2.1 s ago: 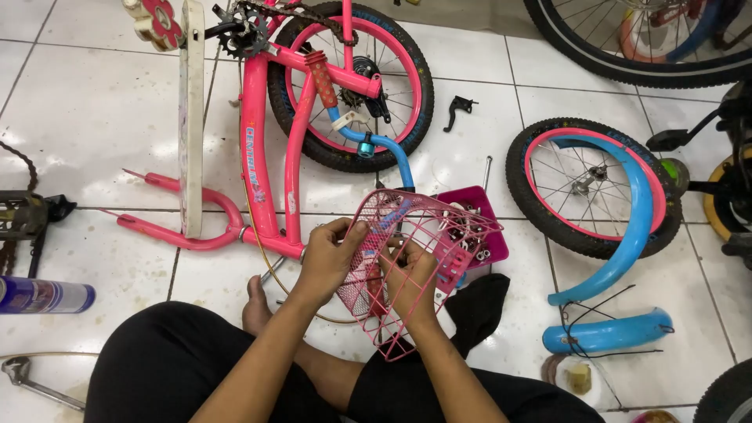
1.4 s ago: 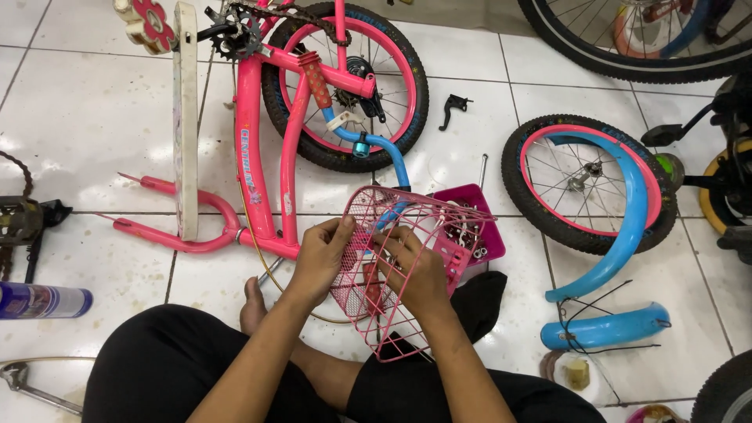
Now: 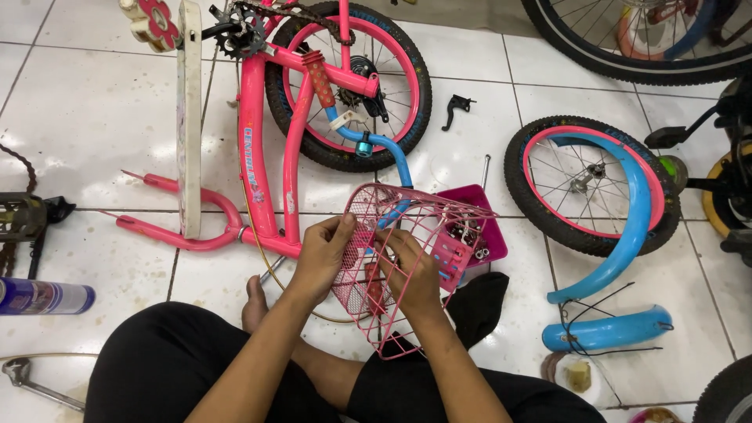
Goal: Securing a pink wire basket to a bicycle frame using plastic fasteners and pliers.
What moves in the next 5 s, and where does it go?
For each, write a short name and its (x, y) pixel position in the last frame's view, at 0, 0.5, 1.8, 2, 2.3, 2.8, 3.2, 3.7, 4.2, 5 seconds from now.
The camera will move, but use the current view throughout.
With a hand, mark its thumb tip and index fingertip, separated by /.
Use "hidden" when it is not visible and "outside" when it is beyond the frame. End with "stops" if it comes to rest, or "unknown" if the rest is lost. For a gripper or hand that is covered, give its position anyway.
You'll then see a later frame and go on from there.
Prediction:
pink wire basket: (405, 258) (407, 261) (401, 254) (399, 255) (399, 255) (401, 264) (401, 268) (400, 272) (392, 292) (390, 277)
left hand: (352, 212)/(362, 238) (356, 217)/(365, 240) (341, 205)/(350, 228) (340, 204)/(351, 228) (337, 205)/(350, 228) (345, 208)/(356, 231) (343, 208)/(352, 235) (342, 201)/(349, 235) (359, 213)/(359, 246) (348, 209)/(355, 238)
right hand: (376, 247)/(373, 238) (376, 254)/(375, 245) (372, 255)/(377, 245) (370, 257)/(374, 252) (378, 251)/(378, 250) (376, 255)/(382, 256) (380, 259)/(385, 261) (383, 262)/(386, 267) (391, 265)/(386, 268) (401, 260)/(390, 251)

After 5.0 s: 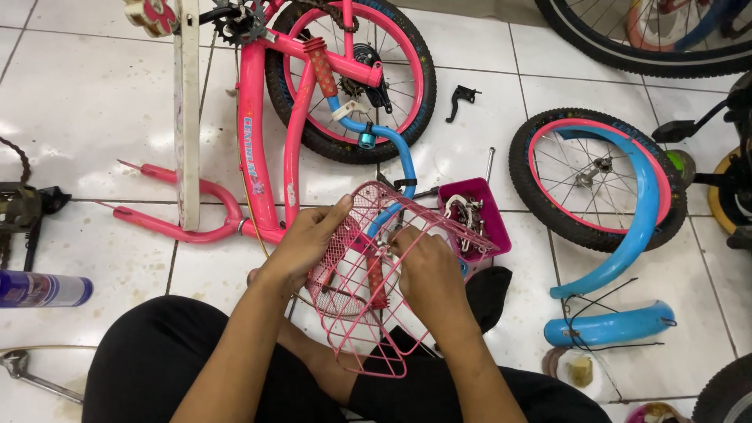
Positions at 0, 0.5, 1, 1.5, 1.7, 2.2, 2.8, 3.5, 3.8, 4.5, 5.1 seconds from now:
pink wire basket: (391, 270) (393, 247) (394, 241) (394, 248) (396, 251) (399, 252) (398, 260) (399, 261) (399, 255) (399, 266) (397, 281)
small silver wrench: (389, 250) (406, 238) (382, 251) (383, 241) (383, 240) (379, 242) (388, 243) (395, 234) (382, 241) (394, 242) (392, 247)
left hand: (349, 201)/(356, 231) (323, 181)/(333, 218) (311, 183)/(335, 211) (309, 185)/(340, 208) (308, 185)/(340, 208) (310, 185)/(341, 210) (330, 195)/(346, 228) (336, 192)/(349, 226) (322, 186)/(345, 219) (336, 193)/(348, 228) (343, 200)/(350, 235)
right hand: (402, 253)/(391, 244) (406, 232)/(419, 238) (382, 252)/(378, 245) (385, 259)/(380, 259) (383, 258)/(376, 257) (381, 260)/(372, 261) (409, 279)/(398, 257) (411, 267)/(396, 247) (396, 268)/(384, 247) (426, 256)/(401, 243) (427, 264)/(402, 253)

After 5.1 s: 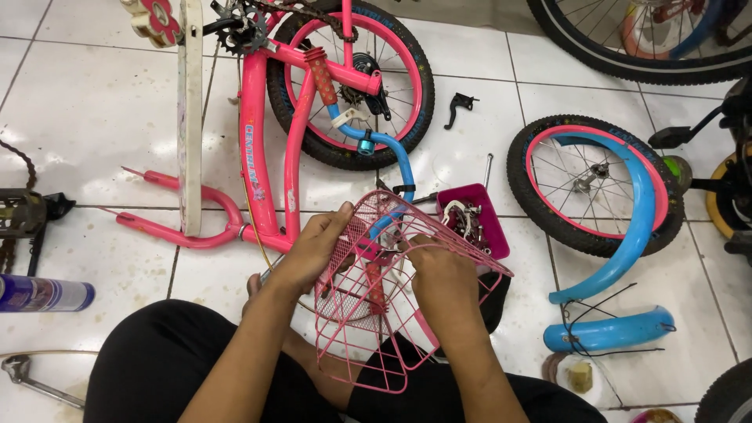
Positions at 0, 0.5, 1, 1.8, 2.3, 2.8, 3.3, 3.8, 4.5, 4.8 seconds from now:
pink wire basket: (399, 284) (399, 277) (402, 264) (404, 278) (403, 282) (402, 282) (404, 286) (406, 277) (404, 265) (404, 263)
small silver wrench: (395, 251) (393, 252) (384, 251) (398, 251) (399, 253) (399, 251) (399, 255) (396, 256) (385, 254) (394, 280)
left hand: (346, 204)/(353, 239) (340, 200)/(350, 237) (329, 190)/(342, 229) (340, 203)/(350, 237) (346, 204)/(353, 237) (343, 205)/(352, 239) (343, 207)/(354, 241) (341, 201)/(354, 236) (332, 196)/(347, 233) (329, 194)/(343, 231)
right hand: (429, 268)/(404, 257) (417, 262)/(399, 257) (391, 273)/(392, 267) (426, 260)/(408, 258) (433, 272)/(411, 261) (431, 267)/(410, 256) (431, 271)/(411, 265) (424, 270)/(412, 271) (393, 263)/(382, 279) (392, 259)/(380, 275)

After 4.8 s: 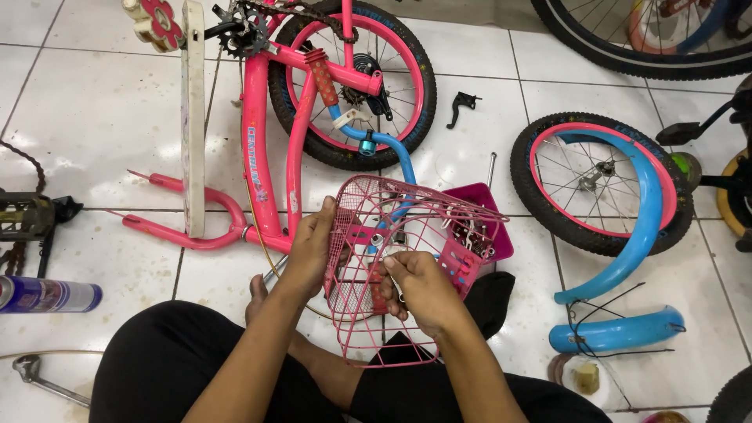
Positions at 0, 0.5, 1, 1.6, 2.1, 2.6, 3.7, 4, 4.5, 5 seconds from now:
pink wire basket: (403, 263) (401, 259) (411, 266) (416, 267) (418, 268) (414, 262) (414, 267) (410, 261) (412, 266) (412, 272)
small silver wrench: (394, 280) (391, 255) (395, 250) (394, 252) (399, 255) (403, 255) (402, 246) (402, 255) (386, 258) (389, 254)
left hand: (327, 196)/(342, 232) (327, 195)/(341, 231) (336, 202)/(349, 238) (346, 209)/(359, 245) (347, 210)/(354, 250) (334, 202)/(362, 230) (341, 206)/(356, 241) (323, 202)/(354, 228) (328, 204)/(357, 232) (334, 205)/(353, 243)
right hand: (392, 259)/(380, 275) (397, 262)/(385, 268) (376, 248)/(384, 247) (383, 249)/(384, 254) (386, 250)/(390, 259) (392, 256)/(396, 246) (384, 245)/(391, 251) (406, 260)/(398, 262) (389, 260)/(381, 261) (390, 263)/(390, 263)

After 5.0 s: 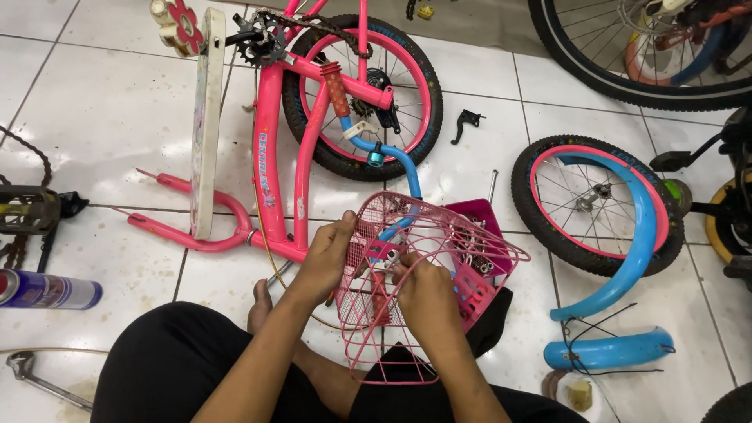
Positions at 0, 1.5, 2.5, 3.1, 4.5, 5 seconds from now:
pink wire basket: (419, 280) (402, 271) (412, 280) (403, 282) (372, 265) (364, 270)
small silver wrench: (396, 261) hidden hidden hidden (365, 253) (366, 249)
left hand: (347, 210)/(363, 248) (362, 223)/(359, 249) (351, 218)/(353, 224) (331, 214)/(361, 241) (293, 205)/(330, 233) (285, 211)/(321, 235)
right hand: (397, 270)/(397, 270) (391, 267)/(382, 259) (383, 263)/(387, 255) (380, 270)/(380, 257) (375, 262)/(370, 253) (381, 257)/(374, 245)

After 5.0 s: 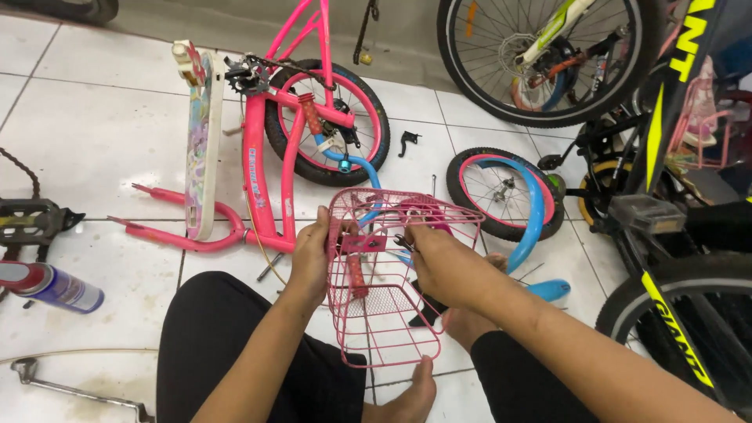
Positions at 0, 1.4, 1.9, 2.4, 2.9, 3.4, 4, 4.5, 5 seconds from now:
pink wire basket: (397, 268) (423, 289) (422, 295) (419, 288) stops
small silver wrench: (402, 248) (402, 275) (401, 271) (408, 268) (401, 269) (402, 272) (407, 264) (401, 269) (402, 269)
left hand: (321, 206)/(353, 231) (340, 226)/(376, 249) (348, 225)/(382, 253) (340, 218)/(373, 246) (336, 220)/(371, 242) (337, 215)/(368, 244) (342, 217)/(368, 250) (346, 224)/(371, 245) (342, 225)/(372, 244)
right hand: (418, 257)/(409, 244) (408, 287)/(404, 280) (430, 287)/(417, 272) (416, 282)/(413, 267) (406, 277)/(405, 269) (404, 276)/(403, 269) (391, 264)/(403, 267) (397, 279)/(401, 266) (401, 277)/(402, 264)

